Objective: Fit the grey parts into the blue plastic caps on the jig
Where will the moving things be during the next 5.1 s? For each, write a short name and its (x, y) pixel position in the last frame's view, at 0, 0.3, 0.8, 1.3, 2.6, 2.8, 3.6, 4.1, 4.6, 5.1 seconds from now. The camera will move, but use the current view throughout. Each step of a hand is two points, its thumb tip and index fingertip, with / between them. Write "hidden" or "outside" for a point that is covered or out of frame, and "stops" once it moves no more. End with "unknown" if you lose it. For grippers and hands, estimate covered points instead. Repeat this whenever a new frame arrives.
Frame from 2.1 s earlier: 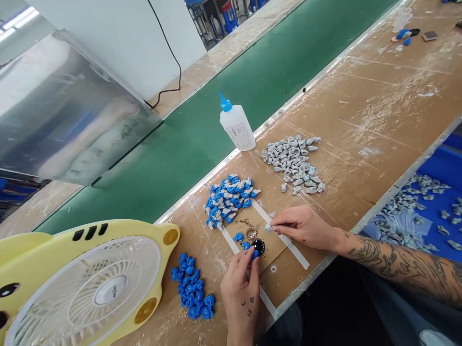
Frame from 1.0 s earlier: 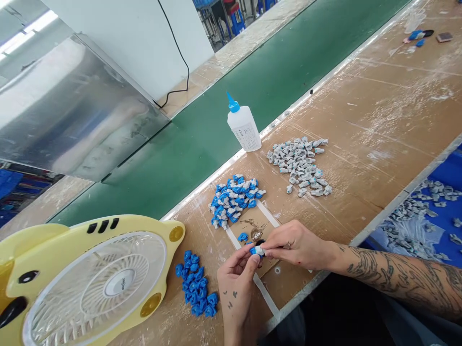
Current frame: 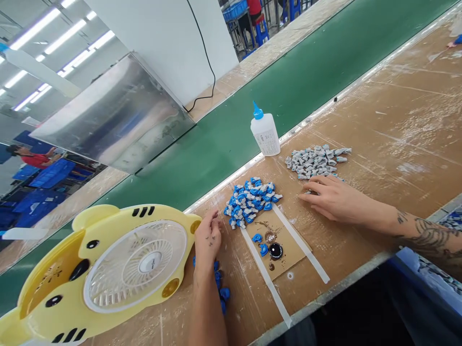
blue plastic cap: hidden hidden (222, 253) (271, 255) (271, 258) (267, 255) (224, 216) hidden hidden hidden
small grey part: hidden hidden (296, 224) (291, 235) (278, 259) (274, 255) hidden hidden hidden hidden
blue plastic cap: hidden hidden hidden hidden hidden hidden hidden (214, 252) (234, 253) (255, 254)
small grey part: hidden hidden hidden hidden hidden hidden hidden (313, 212) (296, 233) (295, 235)
left hand: (214, 220)/(221, 212) (211, 254)/(216, 243) (225, 253)/(223, 250) (274, 260)/(270, 252) (276, 261)/(268, 252) (272, 259)/(264, 249) (221, 218)/(224, 210) (211, 258)/(218, 249) (233, 257)/(234, 254) (255, 257)/(257, 251)
right hand: (312, 202)/(302, 201) (307, 198)/(308, 204) (302, 222)/(288, 223) (295, 237)/(289, 238) (282, 259)/(278, 263) (278, 255)/(273, 259) (322, 206)/(315, 210) (311, 215)/(300, 215) (295, 236)/(293, 235) (296, 236)/(291, 236)

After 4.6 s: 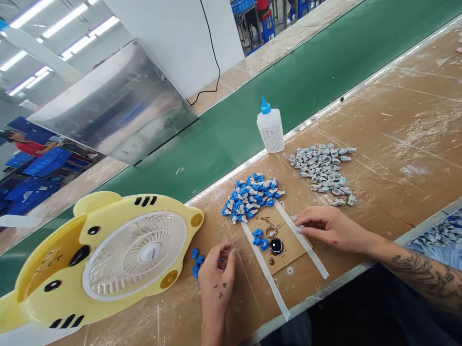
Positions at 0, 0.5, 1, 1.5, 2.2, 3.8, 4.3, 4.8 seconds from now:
blue plastic cap: (235, 246) (256, 248) (254, 261) (274, 250) (275, 250) (225, 230) (224, 229) (222, 227)
small grey part: (300, 228) (298, 230) (295, 237) (296, 237) (282, 246) (231, 231) (229, 229) (227, 227)
left hand: (235, 250)/(235, 247) (256, 250)/(258, 245) (255, 261)/(250, 256) (274, 252)/(276, 245) (278, 250)/(269, 247) (226, 231)/(224, 225) (219, 250)/(213, 239) (233, 261)/(224, 245)
right hand: (299, 230)/(296, 230) (300, 231)/(294, 231) (293, 237)/(292, 240) (298, 238)/(295, 238) (287, 246)/(280, 248) unknown

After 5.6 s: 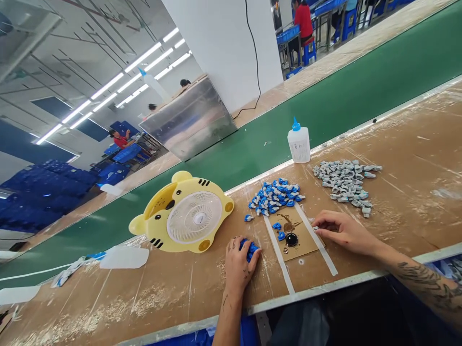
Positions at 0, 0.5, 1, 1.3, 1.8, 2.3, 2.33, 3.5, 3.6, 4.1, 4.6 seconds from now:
blue plastic cap: hidden (252, 241) (271, 245) (277, 239) (288, 236) (286, 232) (286, 232) (283, 228) (272, 223) hidden hidden
small grey part: (315, 228) (305, 223) (299, 221) (300, 221) (301, 222) (295, 226) (294, 227) (288, 228) (277, 224) hidden hidden
left hand: (255, 248)/(254, 241) (250, 242)/(249, 242) (275, 245)/(271, 243) (279, 242)/(278, 237) (289, 240)/(291, 234) (288, 231)/(282, 234) (289, 231)/(282, 234) (287, 229)/(283, 229) (272, 224)/(269, 223) (243, 209)/(242, 209) (242, 226)/(243, 223)
right hand: (311, 230)/(311, 231) (301, 223)/(300, 224) (297, 221)/(296, 223) (298, 220)/(297, 223) (302, 220)/(299, 223) (298, 225)/(293, 230) (297, 226)/(292, 230) (289, 225)/(287, 231) (298, 220)/(294, 224) (363, 209)/(359, 214) (325, 226)/(313, 227)

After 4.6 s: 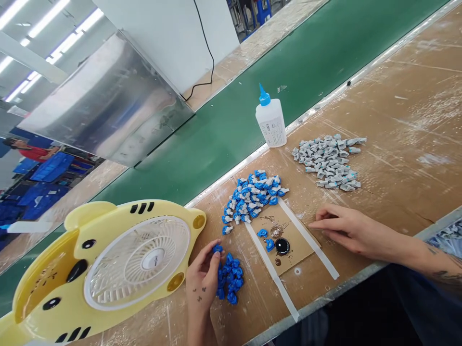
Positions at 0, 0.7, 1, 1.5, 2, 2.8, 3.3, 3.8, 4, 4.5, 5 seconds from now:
blue plastic cap: (217, 250) (265, 264) (273, 256) (277, 248) (278, 246) (274, 244) (227, 245) (228, 232) hidden hidden hidden
small grey part: hidden (297, 232) (299, 229) (299, 229) (288, 240) (282, 245) (234, 244) (233, 231) hidden hidden hidden
small grey part: hidden hidden hidden hidden hidden hidden hidden hidden (313, 192) (305, 214) (301, 215)
left hand: (220, 249)/(221, 241) (268, 267)/(260, 256) (275, 256)/(278, 248) (279, 251)/(281, 244) (282, 245)/(273, 241) (280, 246)/(274, 240) (231, 246)/(227, 240) (227, 239)/(226, 232) (222, 254)/(226, 248) (228, 258)/(232, 251) (225, 259)/(224, 249)
right hand: (320, 228)/(305, 230) (302, 231)/(296, 236) (302, 230)/(297, 234) (303, 231)/(298, 235) (292, 241)/(285, 245) (284, 245)/(282, 249) (332, 190)/(328, 194) (320, 183)/(311, 186) (319, 192)/(308, 192) (307, 213)/(303, 217) (305, 213)/(305, 219)

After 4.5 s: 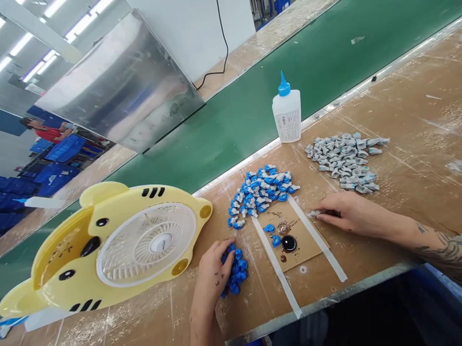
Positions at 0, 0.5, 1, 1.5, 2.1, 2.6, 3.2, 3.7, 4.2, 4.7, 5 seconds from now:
blue plastic cap: (230, 248) (232, 249) (281, 251) (289, 242) (280, 245) (276, 243) (232, 216) hidden hidden hidden hidden
small grey part: (315, 213) (311, 214) (309, 212) (311, 211) (291, 238) (284, 245) (238, 216) hidden hidden hidden hidden
blue plastic cap: hidden hidden hidden hidden hidden hidden hidden hidden (262, 249) (271, 252) (272, 252)
small grey part: hidden hidden hidden hidden hidden hidden hidden hidden hidden (333, 172) (324, 223)
small grey part: hidden hidden hidden hidden hidden hidden hidden (345, 184) (325, 187) (326, 191) (326, 191)
left hand: (233, 250)/(237, 243) (231, 250)/(229, 241) (279, 254)/(282, 243) (285, 245)/(292, 239) (283, 247)/(273, 242) (281, 247)/(273, 243) (234, 217)/(233, 212) unknown
right hand: (317, 212)/(312, 216) (316, 212)/(315, 218) (314, 213)/(312, 218) (313, 213)/(310, 216) (295, 241)/(290, 242) (286, 248)/(284, 253) (320, 216)/(312, 218) (348, 183)/(347, 183) (340, 187)/(340, 192) (337, 180)/(328, 184) (327, 222)/(319, 224)

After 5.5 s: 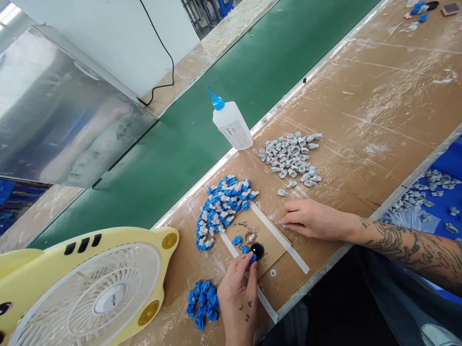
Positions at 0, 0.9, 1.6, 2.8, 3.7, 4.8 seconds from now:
blue plastic cap: (253, 258) (251, 260) (197, 240) hidden hidden hidden
small grey part: (273, 237) (254, 259) (203, 238) hidden hidden hidden
small grey part: (282, 192) (282, 192) hidden (274, 224) (260, 252) (245, 269)
left hand: (252, 261)/(255, 253) (255, 261)/(251, 257) (195, 241)/(196, 235) unknown
right hand: (284, 223)/(280, 229) (253, 259)/(256, 264) (286, 197)/(284, 201) (275, 228)/(271, 230) (263, 252)/(258, 252) (247, 273)/(246, 272)

